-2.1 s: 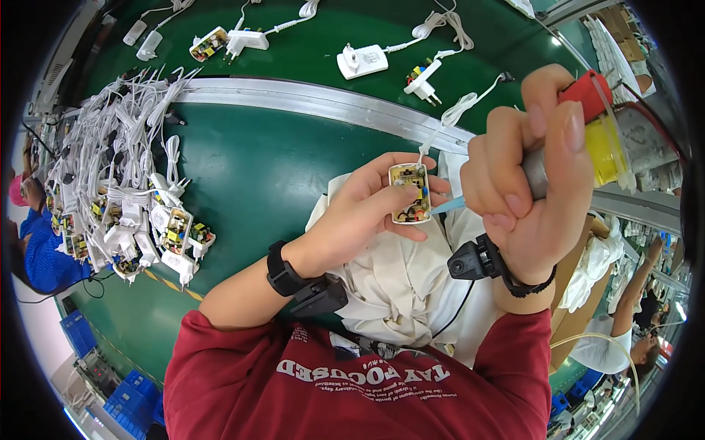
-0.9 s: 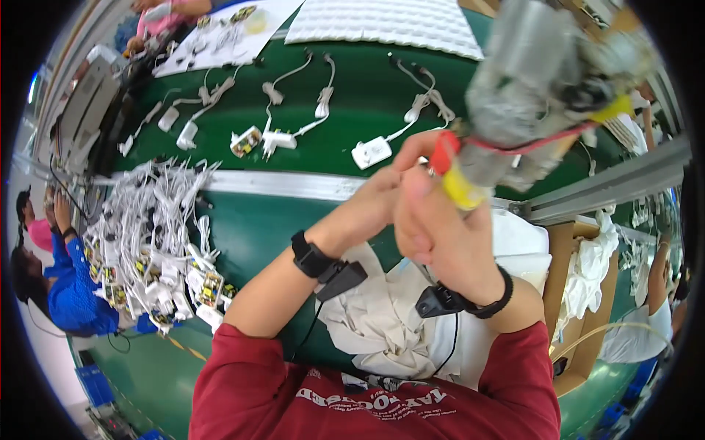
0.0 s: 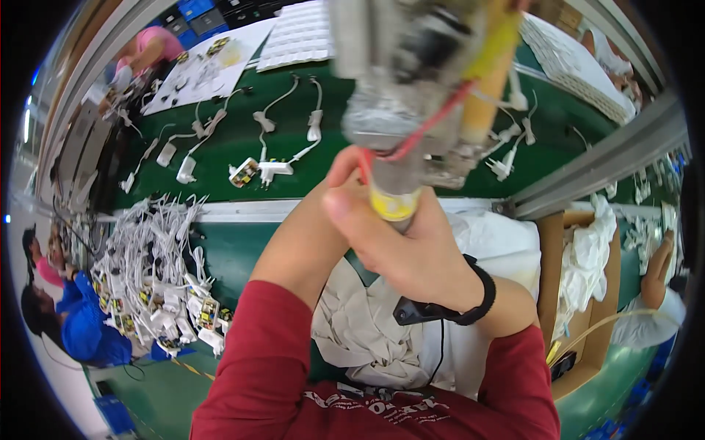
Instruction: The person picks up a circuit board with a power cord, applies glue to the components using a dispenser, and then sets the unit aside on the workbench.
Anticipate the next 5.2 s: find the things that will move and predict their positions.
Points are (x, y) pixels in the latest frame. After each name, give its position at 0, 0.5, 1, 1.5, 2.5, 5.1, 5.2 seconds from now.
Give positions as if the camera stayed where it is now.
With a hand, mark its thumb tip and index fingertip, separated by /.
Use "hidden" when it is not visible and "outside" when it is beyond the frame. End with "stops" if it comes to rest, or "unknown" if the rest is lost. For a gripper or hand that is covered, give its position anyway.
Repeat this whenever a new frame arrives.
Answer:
glue dispenser with blue nozzle: (394, 192) (419, 178) (421, 176) (408, 180) (409, 174) stops
open white adapter with cord: (186, 169) (186, 169) (186, 169) (186, 169) (186, 169) (326, 208) (324, 209)
left hand: (453, 117)/(428, 101) (442, 92)/(420, 84) (434, 118)/(421, 109) (368, 131)/(337, 85) (363, 109)/(348, 100) (329, 207)/(328, 199) (326, 215)/(326, 204)
right hand: (352, 179)/(352, 164) (359, 177)/(360, 171) (357, 178)/(355, 174) (348, 182)/(347, 179) (358, 173)/(352, 182) (369, 160)/(359, 176) (371, 159)/(360, 175)

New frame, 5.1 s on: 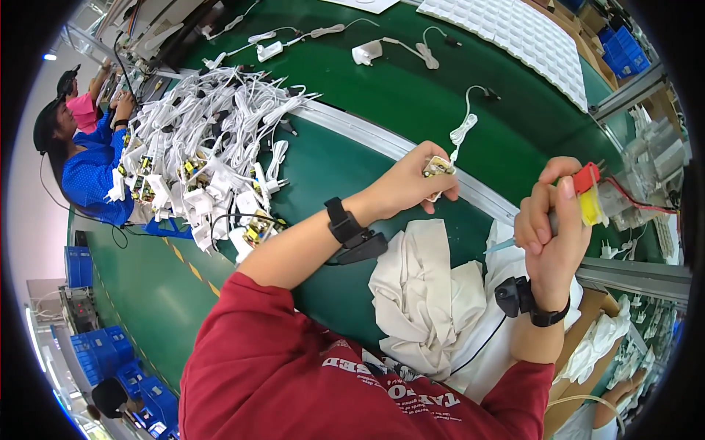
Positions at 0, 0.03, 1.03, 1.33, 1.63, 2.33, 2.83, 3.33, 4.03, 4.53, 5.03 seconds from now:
glue dispenser with blue nozzle: (593, 206) (593, 205) (593, 198) (598, 196) (602, 191) (598, 193) (593, 202) (588, 205) (601, 203) (599, 199) (608, 193)
open white adapter with cord: (437, 170) (434, 170) (398, 166) (479, 145) (482, 228) (489, 242) (483, 225) (489, 225) (522, 195) hidden hidden
open white adapter with cord: (367, 52) (367, 52) (367, 52) (367, 52) (367, 52) (367, 52) (367, 52) (367, 52) (367, 52) (440, 130) (491, 206)
left hand: (458, 174)/(454, 165) (450, 180)/(449, 169) (477, 131)/(484, 111) (496, 130)/(499, 127) (486, 234)/(495, 219) (487, 257)/(504, 234) (480, 232)/(496, 215) (482, 224)/(500, 215) (525, 204)/(535, 192) (471, 89)/(471, 78) (478, 211)/(476, 203)
right hand: (571, 172)/(547, 176) (572, 172)/(548, 175) (575, 164)/(548, 166) (577, 163)/(554, 164) (588, 157)/(566, 158) (587, 156)/(567, 166) (582, 173)/(560, 180) (577, 163)/(552, 180) (592, 170)/(563, 154) (579, 165)/(558, 160) (589, 154)/(567, 149)

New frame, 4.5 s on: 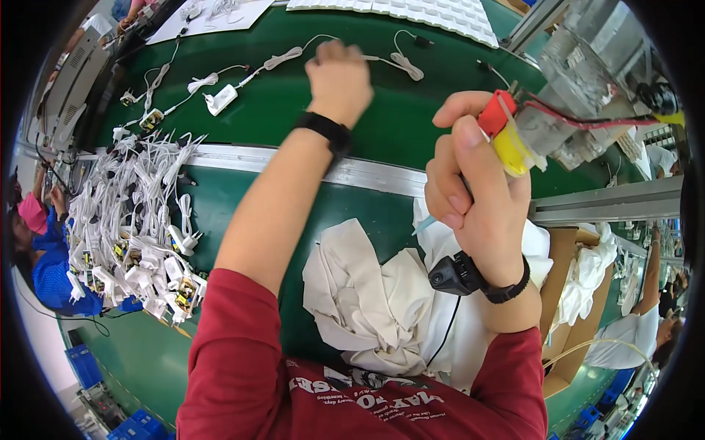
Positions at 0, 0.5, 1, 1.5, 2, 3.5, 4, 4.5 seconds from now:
glue dispenser with blue nozzle: (518, 146) (529, 134) (511, 142) (512, 148) (499, 161) (493, 165) (519, 140) (509, 142)
open white adapter with cord: (322, 123) (375, 213) (402, 244) (394, 231) (386, 222) (425, 97) stops
open white adapter with cord: (221, 99) (221, 99) (221, 99) (221, 99) (221, 99) hidden (387, 220) (390, 227)
left hand: (354, 69)/(350, 57) (389, 198)/(389, 187) (406, 253)/(422, 217) (398, 234)/(411, 205) (389, 221)/(405, 196) (340, 87)/(326, 71) (399, 214)/(412, 202) (409, 250)/(424, 216)
right hand: (471, 114)/(446, 116) (486, 94)/(458, 97) (476, 103)/(459, 126) (475, 103)/(458, 129) (466, 110)/(448, 140) (437, 137)/(428, 136) (465, 113)/(453, 116) (470, 108)/(450, 124)

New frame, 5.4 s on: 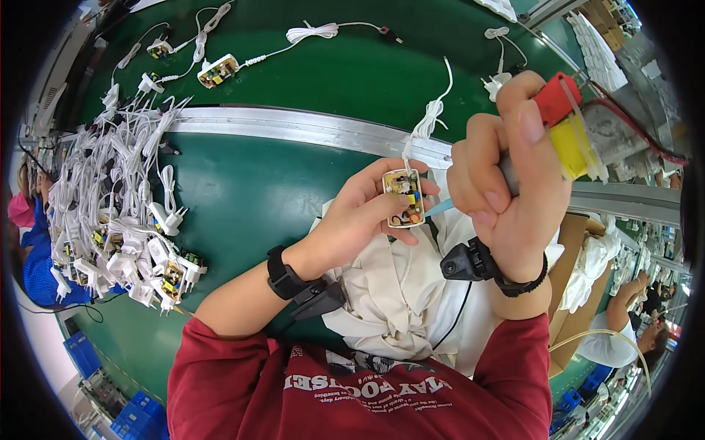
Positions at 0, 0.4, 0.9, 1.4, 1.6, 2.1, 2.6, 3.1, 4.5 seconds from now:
glue dispenser with blue nozzle: (571, 147) (569, 155) (562, 161) (587, 206) (606, 314) (610, 325) (587, 127) (567, 131) (556, 171)
open white adapter with cord: (403, 198) (409, 199) (414, 206) (468, 79) (455, 88) (455, 88) (455, 88) (455, 88) hidden
open white adapter with cord: (218, 70) (218, 70) (218, 70) (218, 70) (218, 70) (319, 61) (414, 218) (413, 220) (402, 210)
left hand: (404, 198)/(421, 167) (408, 195)/(428, 168) (410, 198)/(434, 173) (465, 125)/(462, 93) (448, 89)/(433, 58) (342, 78)/(328, 87) (424, 219)/(432, 194) (424, 235)/(437, 195) (404, 194)/(428, 178)
right hand: (531, 86)/(500, 110) (542, 90)/(491, 95) (538, 107)/(477, 95) (540, 207)/(495, 125) (540, 358)/(543, 193) (545, 405)/(531, 207) (556, 80)/(520, 88) (522, 98)/(499, 91) (522, 122)/(474, 122)

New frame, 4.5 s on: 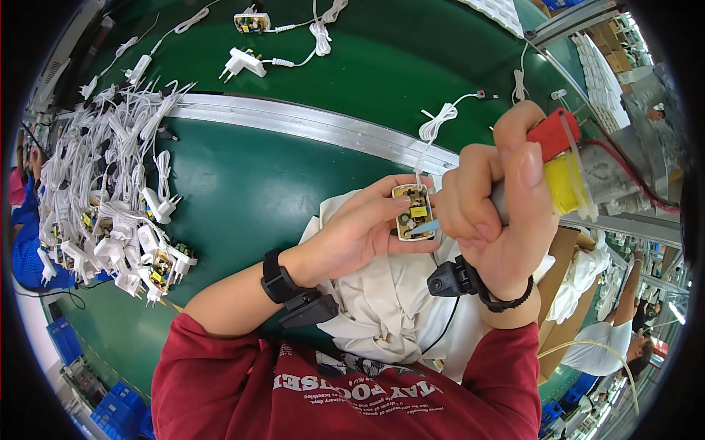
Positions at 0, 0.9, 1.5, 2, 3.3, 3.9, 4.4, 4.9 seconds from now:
glue dispenser with blue nozzle: (564, 184) (567, 165) (572, 159) (575, 149) (573, 166) (577, 162) (580, 159) (567, 176)
open white adapter with cord: (245, 63) (245, 63) (358, 58) (425, 234) (403, 216) stops
left hand: (407, 197)/(430, 183) (455, 105)/(465, 73) (362, 65)/(338, 50) (420, 239)/(431, 207) (403, 220)/(416, 186) (403, 222)/(416, 188) (400, 219)/(418, 187) (397, 211)/(415, 180)
right hand: (538, 136)/(490, 132) (537, 117)/(503, 116) (531, 117)/(508, 120) (540, 104)/(517, 108) (552, 112)/(504, 119) unknown

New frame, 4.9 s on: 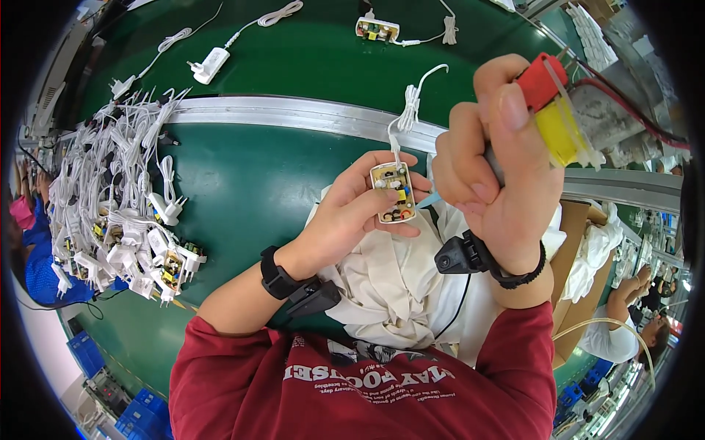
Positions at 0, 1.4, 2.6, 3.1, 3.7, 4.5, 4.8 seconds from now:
glue dispenser with blue nozzle: (559, 134) (556, 131) (568, 123) (565, 112) (564, 114) (561, 139) (561, 139)
open white adapter with cord: (377, 30) (377, 30) (428, 84) (408, 228) (397, 227) (374, 208) (375, 212)
left hand: (395, 192)/(412, 160) (398, 179)/(419, 158) (422, 101)/(415, 94) (415, 223)/(428, 187) (414, 227)/(428, 187) (392, 195)/(407, 163) unknown
right hand: (515, 75)/(481, 98) (517, 84)/(473, 77) (518, 76)/(484, 80) (511, 71)/(492, 76) (510, 73)/(488, 78) (523, 79)/(484, 104) (524, 78)/(484, 107)

